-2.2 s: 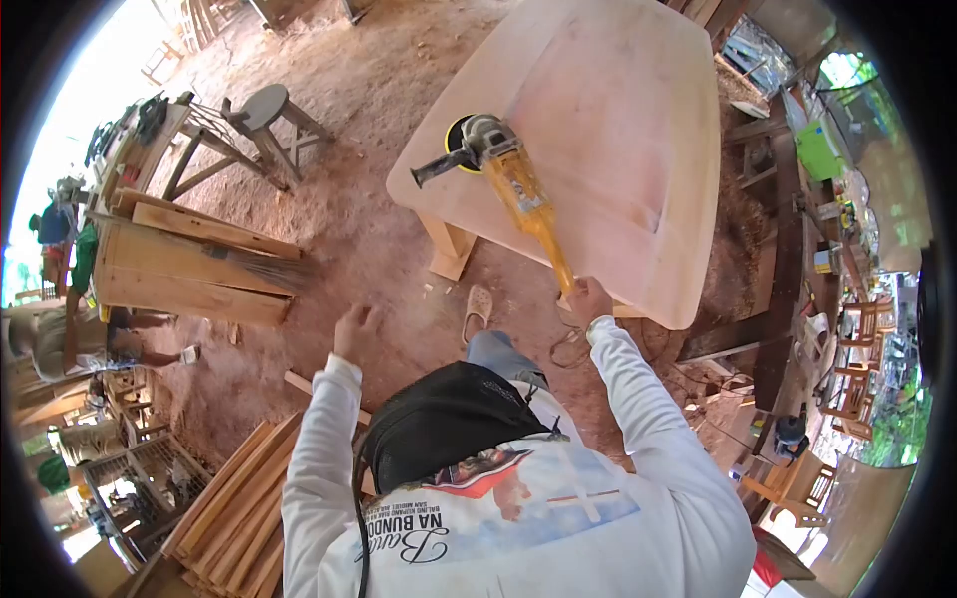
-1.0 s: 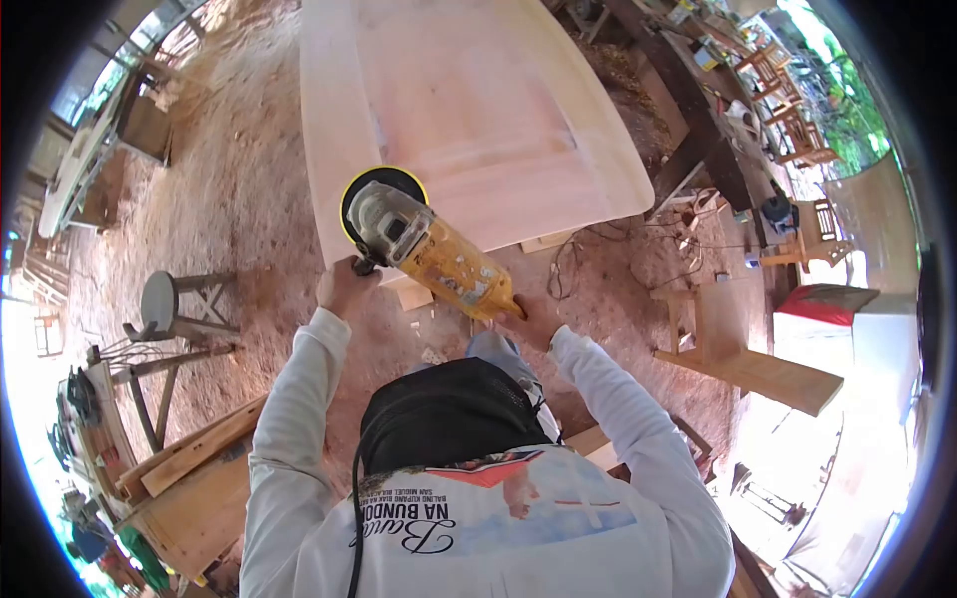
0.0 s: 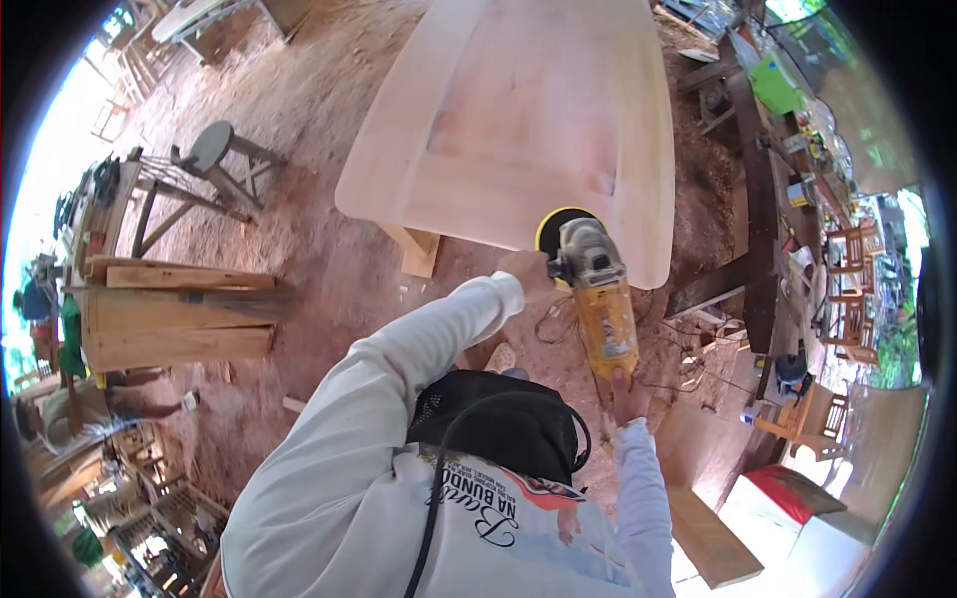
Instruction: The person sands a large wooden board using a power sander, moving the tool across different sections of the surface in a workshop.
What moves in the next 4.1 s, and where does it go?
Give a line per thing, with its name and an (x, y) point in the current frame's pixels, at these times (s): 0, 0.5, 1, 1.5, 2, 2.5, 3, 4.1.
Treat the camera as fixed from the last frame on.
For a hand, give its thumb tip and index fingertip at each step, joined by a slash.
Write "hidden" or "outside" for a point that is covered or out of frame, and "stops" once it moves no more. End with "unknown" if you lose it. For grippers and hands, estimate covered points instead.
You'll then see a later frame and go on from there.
yellow power sander: (601, 299) (629, 290) (632, 284) (588, 278) (519, 266) (453, 257) (381, 239) (641, 299)
left hand: (550, 279)/(540, 275) (586, 275)/(576, 267) (590, 269)/(579, 263) (537, 262)/(528, 261) (463, 253)/(457, 252) (396, 245)/(393, 248) (335, 236)/(330, 237) (604, 269)/(599, 256)
right hand: (616, 370)/(618, 373) (647, 355)/(648, 365) (648, 351)/(647, 363) (605, 346)/(601, 362) (538, 335)/(539, 349) (471, 325)/(485, 337) (399, 295)/(425, 306) (636, 366)/(626, 379)

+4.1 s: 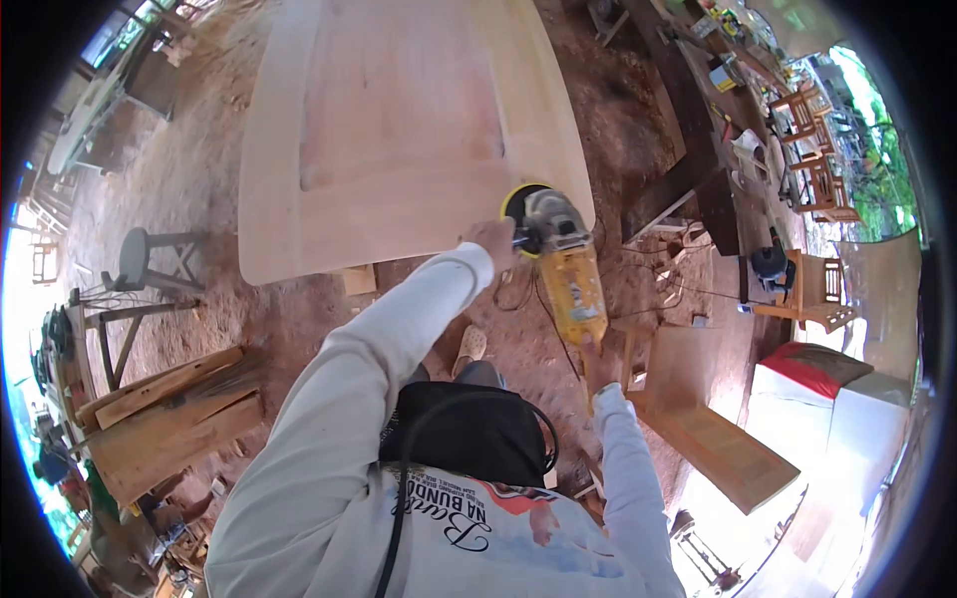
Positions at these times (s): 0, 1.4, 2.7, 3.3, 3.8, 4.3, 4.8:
yellow power sander: (567, 263) (338, 257) (430, 235) (537, 230) (431, 234) (361, 230) (317, 230)
left hand: (514, 247)/(505, 235) (276, 286)/(277, 251) (367, 261)/(368, 220) (495, 240)/(488, 191) (381, 261)/(367, 215) (319, 445)/(308, 432) (328, 478)/(332, 473)
right hand: (584, 335)/(582, 346) (384, 314)/(408, 317) (467, 297)/(483, 304) (557, 300)/(563, 313) (468, 301)/(481, 305) (394, 290)/(417, 295) (350, 277)/(375, 278)

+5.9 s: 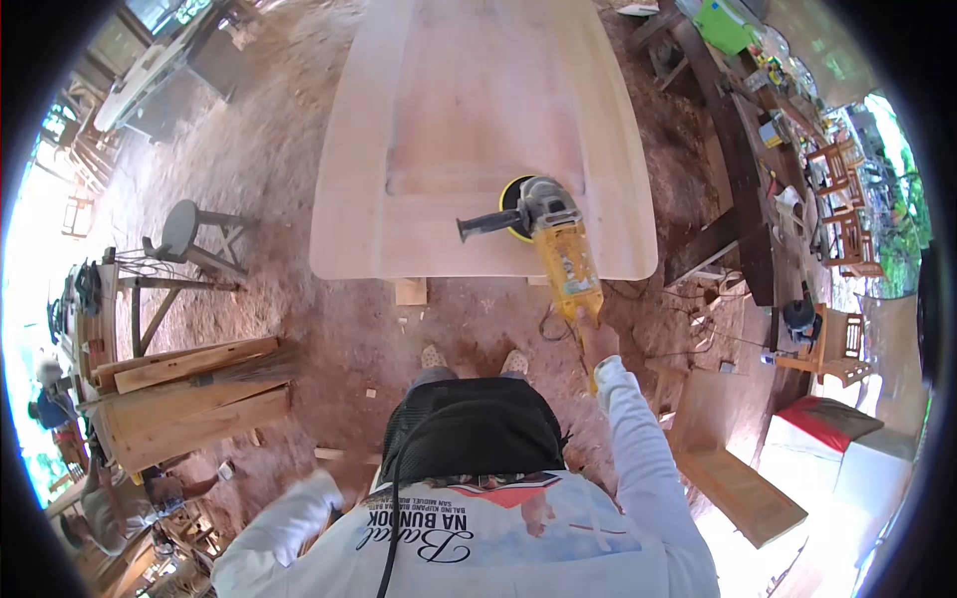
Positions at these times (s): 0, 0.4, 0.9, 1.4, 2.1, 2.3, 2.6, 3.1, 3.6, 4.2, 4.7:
yellow power sander: (561, 247) (572, 232) (441, 221) (351, 235) (485, 211) (553, 218) (612, 226) (549, 204) (427, 214) (367, 196) (516, 194)
left hand: (350, 405)/(357, 404) (351, 352)/(363, 386) (351, 407)/(350, 411) (306, 389)/(307, 398) (420, 231)/(411, 190) (492, 228)/(489, 184) (558, 221)/(566, 181) (485, 194)/(499, 167) (364, 221)/(372, 191) (313, 219)/(316, 190) (451, 193)/(465, 165)
right hand: (578, 309)/(582, 318) (589, 295)/(592, 311) (467, 279)/(483, 284) (384, 282)/(401, 274) (511, 273)/(523, 283) (574, 285)/(574, 303) (622, 293)/(622, 307) (564, 266)/(570, 281) (458, 280)/(473, 287) (390, 241)/(415, 253) (540, 253)/(548, 264)

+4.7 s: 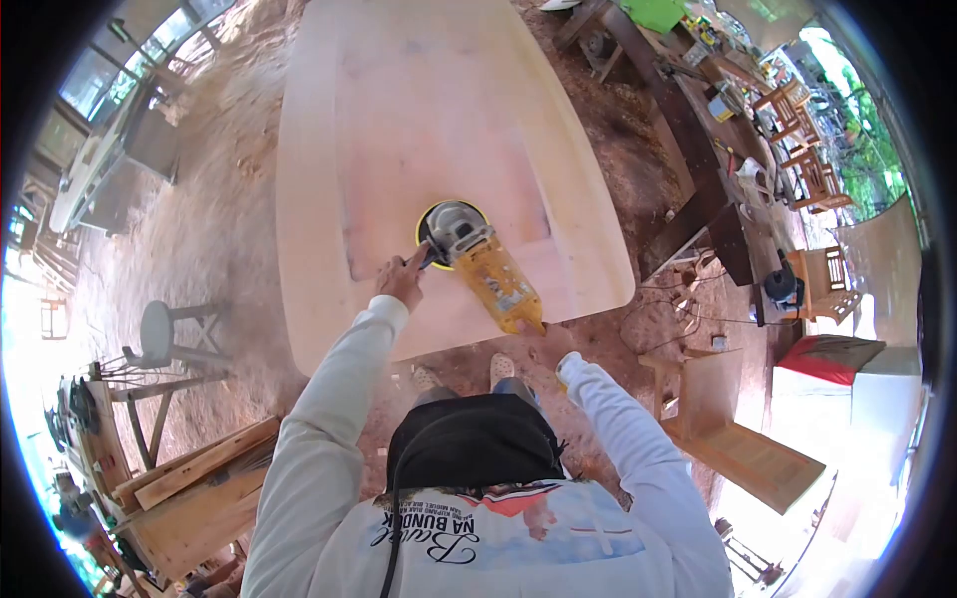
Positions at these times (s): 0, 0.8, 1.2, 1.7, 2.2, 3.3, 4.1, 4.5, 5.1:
yellow power sander: (483, 265) (596, 239) (522, 247) (447, 258) (374, 272) (433, 232) (583, 236) (465, 259) (330, 283)
left hand: (417, 276)/(424, 244) (542, 231)/(546, 209) (465, 256)/(466, 231) (387, 277)/(390, 248) (320, 294)/(318, 268) (370, 249)/(372, 225) (532, 227)/(534, 206) (403, 267)/(405, 242) (283, 309)/(279, 285)
right hand: (519, 324)/(528, 325) (625, 291)/(623, 307) (568, 299)/(571, 301) (497, 309)/(511, 320) (424, 315)/(447, 326) (473, 278)/(489, 288) (610, 295)/(611, 307) (507, 314)/(518, 325) (366, 325)/(391, 328)

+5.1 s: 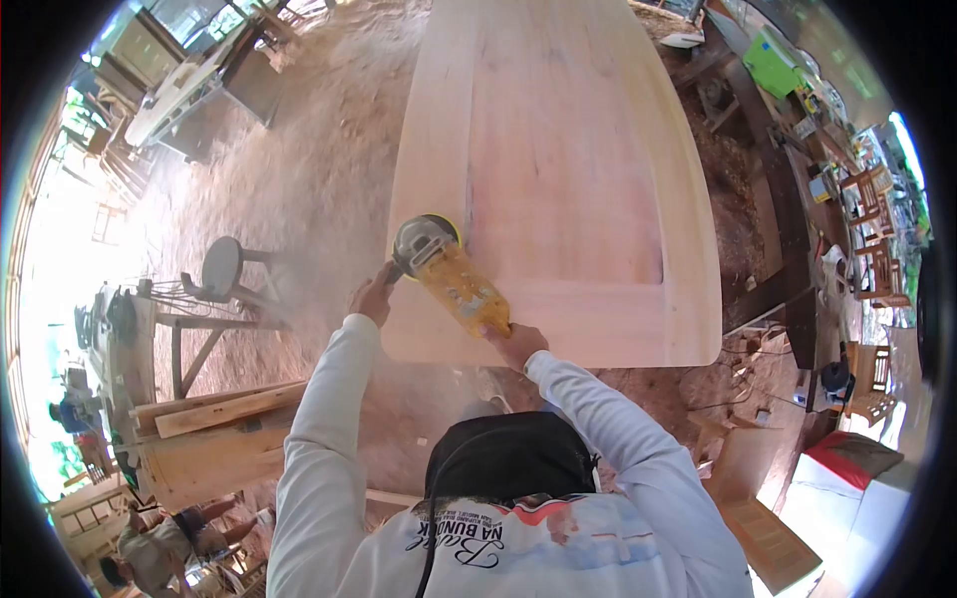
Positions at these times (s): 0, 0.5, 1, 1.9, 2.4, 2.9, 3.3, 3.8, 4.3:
yellow power sander: (449, 275) (441, 221) (428, 206) (436, 329) (476, 246) (481, 176) (499, 178) (511, 250) (524, 322)
left hand: (388, 287)/(390, 262) (385, 232)/(385, 211) (376, 225)/(374, 206) (386, 368)/(373, 343) (422, 278)/(414, 253) (426, 189)/(423, 173) (441, 184)/(441, 166) (450, 266)/(447, 241) (468, 359)/(457, 332)
right hand: (482, 329)/(500, 336) (472, 263)/(495, 275) (461, 241)/(483, 257) (489, 364)/(511, 357) (530, 287)/(548, 298) (522, 203)/(541, 230) (534, 214)/(551, 243) (556, 295)/(570, 309) (582, 362)/(596, 361)

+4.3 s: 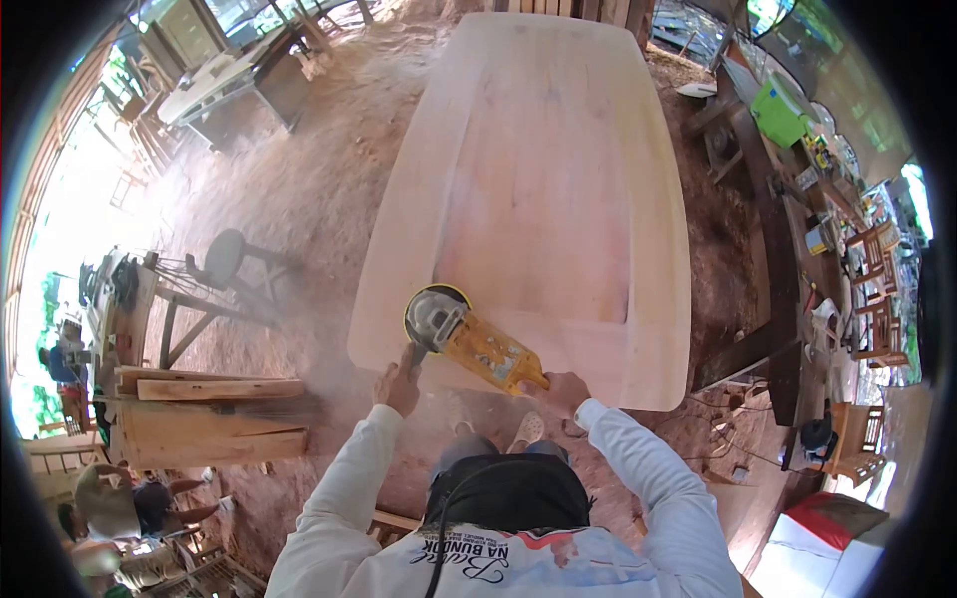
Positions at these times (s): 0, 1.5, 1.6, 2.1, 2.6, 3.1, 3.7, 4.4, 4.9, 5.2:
yellow power sander: (471, 342) (518, 222) (513, 237) (490, 319) (464, 266) (548, 230) (644, 262) (563, 242) (499, 225) (451, 222)
left hand: (416, 370)/(409, 343) (461, 221)/(467, 203) (455, 240)/(461, 220) (430, 335)/(430, 308) (405, 279)/(405, 257) (493, 218)/(498, 201) (599, 234)/(604, 221) (510, 224)/(518, 209) (444, 216)/(452, 200) (397, 221)/(402, 204)
right hand: (520, 386)/(541, 390) (545, 266)/(559, 295) (544, 286)/(557, 312) (528, 375)/(546, 383) (496, 313)/(514, 328) (567, 282)/(576, 306) (656, 316)/(647, 341) (582, 293)/(583, 322) (515, 276)/(526, 303) (466, 266)/(481, 285)

